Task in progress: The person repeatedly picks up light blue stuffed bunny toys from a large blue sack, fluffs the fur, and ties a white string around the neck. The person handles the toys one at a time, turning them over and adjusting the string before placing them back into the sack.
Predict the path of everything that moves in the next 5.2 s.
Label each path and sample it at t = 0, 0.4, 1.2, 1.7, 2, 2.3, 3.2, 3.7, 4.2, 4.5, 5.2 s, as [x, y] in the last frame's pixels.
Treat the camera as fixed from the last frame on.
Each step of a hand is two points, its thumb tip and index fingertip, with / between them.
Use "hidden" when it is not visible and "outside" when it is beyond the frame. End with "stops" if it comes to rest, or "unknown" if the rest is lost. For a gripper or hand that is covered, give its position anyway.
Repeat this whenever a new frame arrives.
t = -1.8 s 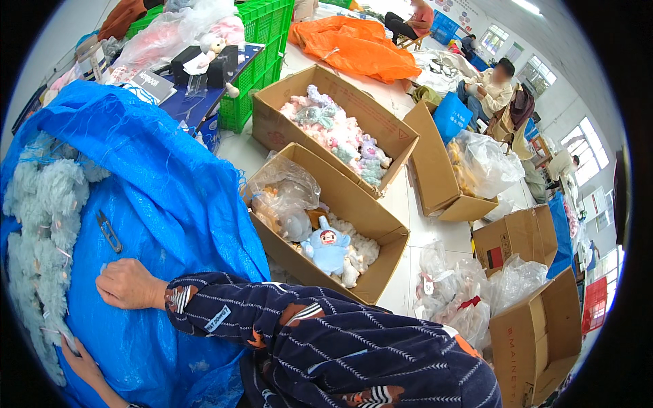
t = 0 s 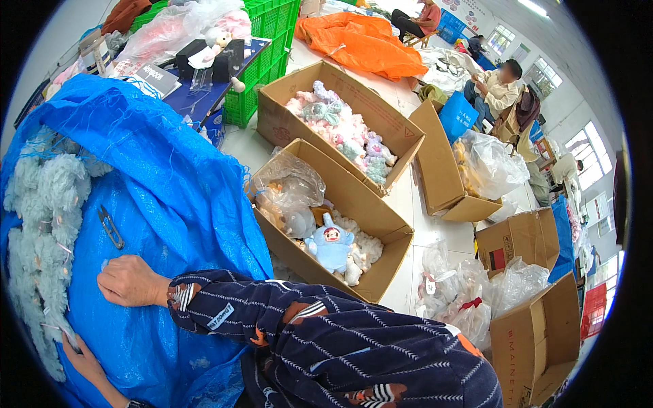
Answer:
light blue plush bunny: [49, 298] [49, 298] [49, 298] [49, 298] [49, 298] [49, 298] [62, 318] [104, 367] [132, 382] [154, 398] [192, 382]
right hand: [106, 289]/[114, 287] [106, 288]/[114, 286] [107, 288]/[113, 286] [107, 287]/[113, 286] [107, 288]/[113, 287] [108, 290]/[114, 287] [106, 289]/[111, 290] [122, 313]/[103, 300] [161, 390]/[142, 392] outside [158, 366]/[157, 369]

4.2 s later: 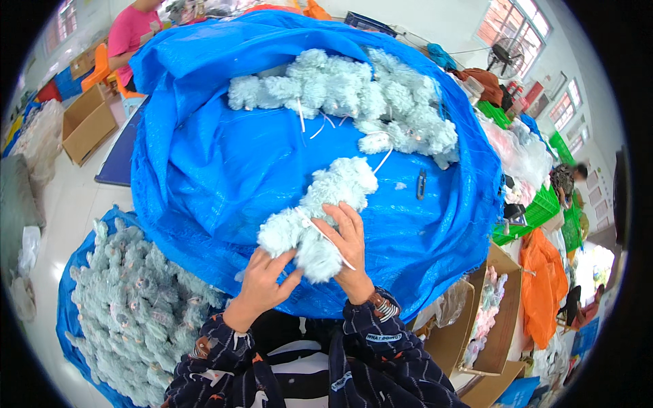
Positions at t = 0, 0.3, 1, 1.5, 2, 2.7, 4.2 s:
light blue plush bunny: [322, 212] [326, 238] [343, 273] [338, 271] [330, 290] [313, 262] [323, 233]
left hand: [297, 271]/[294, 251] [295, 264]/[285, 235] [331, 314]/[333, 282] [314, 315]/[318, 293] [316, 321]/[324, 298] [297, 279]/[301, 258] [292, 279]/[275, 245]
right hand: [319, 243]/[318, 222] [332, 264]/[334, 244] [372, 245]/[357, 241] [356, 244]/[349, 231] [336, 263]/[334, 247] [325, 265]/[318, 261] [302, 279]/[319, 248]

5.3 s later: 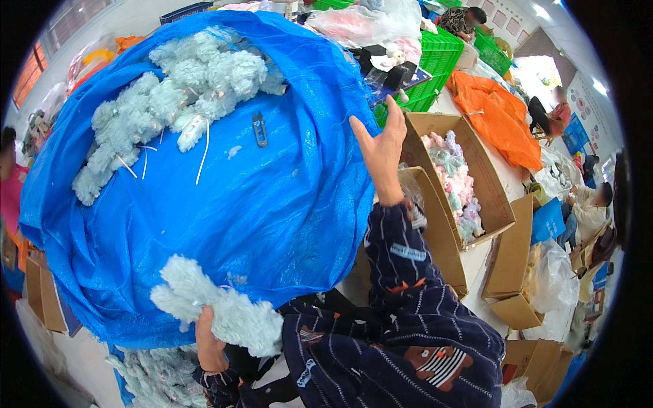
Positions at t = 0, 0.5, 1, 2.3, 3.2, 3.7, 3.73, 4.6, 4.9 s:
light blue plush bunny: [222, 309] [254, 308] [265, 299] [269, 315] [256, 316] [255, 313] [255, 313] [261, 308] [267, 306]
small white-handled awl: [403, 96] [403, 96] hidden [258, 321] [265, 324] [266, 319] [266, 319] hidden hidden
left hand: [206, 307]/[216, 292] [252, 309]/[254, 292] [270, 297]/[275, 291] [270, 313]/[267, 299] [242, 304]/[253, 302] [256, 305]/[257, 301] [258, 306]/[259, 302] [270, 309]/[270, 291] [273, 309]/[269, 288]
right hand: [363, 119]/[394, 99] [331, 135]/[336, 126] [414, 90]/[408, 90] [288, 312]/[298, 309] [287, 306]/[287, 320] [285, 303]/[284, 318] [285, 303]/[284, 318] [258, 298]/[284, 294] [269, 280]/[281, 291]

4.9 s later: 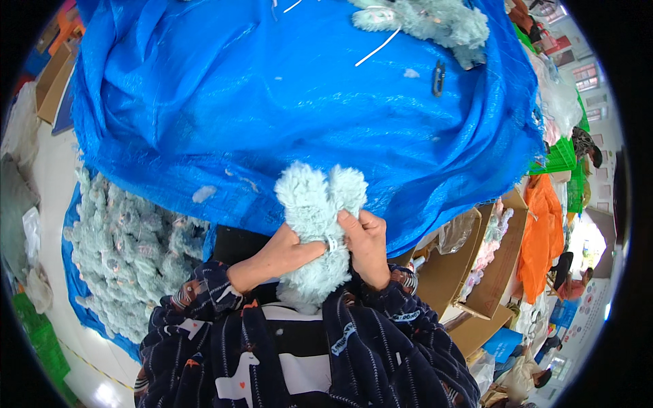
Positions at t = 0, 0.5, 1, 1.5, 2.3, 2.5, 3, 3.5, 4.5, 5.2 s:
light blue plush bunny: [318, 237] [309, 227] [316, 236] [315, 236] [311, 229] [309, 230] [303, 225] [309, 221] [308, 222] [279, 185]
small white-handled awl: hidden hidden [341, 253] [333, 253] [344, 256] [344, 256] [342, 275] [422, 237] hidden hidden
left hand: [324, 245]/[334, 220] [312, 217]/[314, 228] [323, 248]/[329, 242] [315, 228]/[312, 252] [299, 217]/[300, 245] [296, 218]/[300, 246] [291, 223]/[299, 216] [323, 238]/[320, 210] [306, 240]/[304, 211] [245, 167]/[279, 160]
right hand: [342, 213]/[343, 232] [364, 230]/[357, 239] [345, 267]/[360, 267] [326, 263]/[330, 277] [348, 244]/[343, 259] [348, 245]/[344, 258] [339, 246]/[335, 258] [420, 254]/[413, 238] [525, 159]/[526, 158] [312, 243]/[302, 215]

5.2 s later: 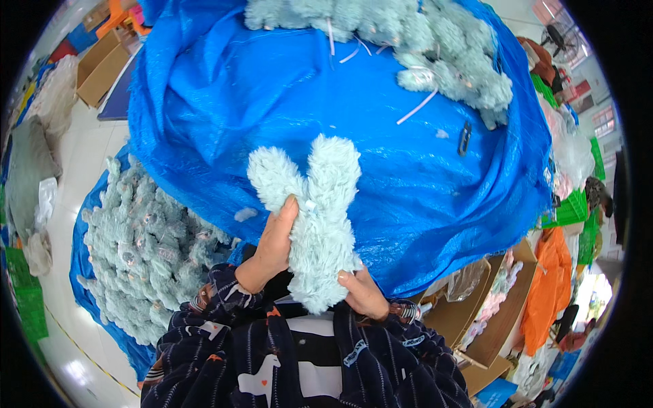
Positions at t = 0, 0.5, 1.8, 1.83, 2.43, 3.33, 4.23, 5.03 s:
light blue plush bunny: [316, 219] [309, 199] [346, 229] [345, 231] [307, 213] hidden hidden hidden
left hand: [292, 199]/[320, 197] [323, 224]/[327, 194] [331, 271]/[339, 252] [332, 272]/[339, 253] [304, 261]/[306, 230] [286, 349]/[300, 341] [363, 54]/[368, 52] outside
right hand: [337, 273]/[330, 248] [310, 268]/[305, 254] [339, 244]/[340, 220] [340, 241]/[340, 221] [363, 226]/[357, 211] [358, 234]/[350, 232] [319, 237]/[311, 233] [317, 237]/[309, 234]

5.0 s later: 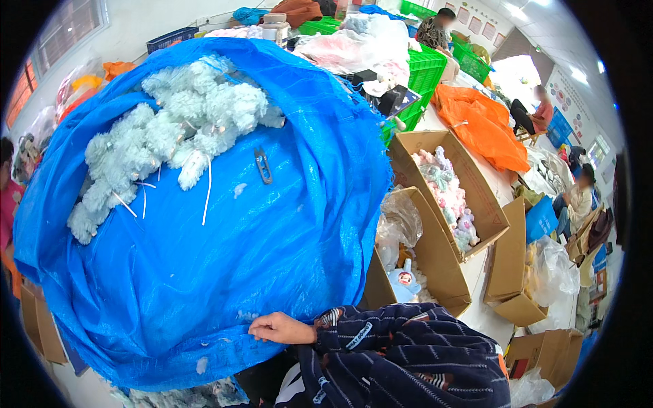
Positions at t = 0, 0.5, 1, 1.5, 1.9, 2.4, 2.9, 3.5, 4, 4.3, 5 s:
light blue plush bunny: [237, 109] [237, 109] [237, 109] [237, 109] [237, 109] [232, 111] [199, 255] [232, 297] [246, 305] [246, 319] [258, 337]
left hand: [115, 128]/[120, 125] [284, 394]/[289, 387] [273, 393]/[278, 389] [275, 401]/[279, 399] outside/[271, 405] outside [213, 331]/[215, 309] [261, 332]/[248, 309] [281, 343]/[267, 324] [273, 355]/[252, 323] [267, 334]/[256, 322]
right hand: [255, 332]/[252, 334] [262, 332]/[257, 333] [261, 332]/[257, 333] [261, 329]/[258, 329] [271, 211]/[265, 213] [259, 114]/[256, 120] [256, 291]/[247, 284] [279, 320]/[270, 310] [260, 300]/[251, 292] [258, 306]/[250, 297] [266, 325]/[262, 320]

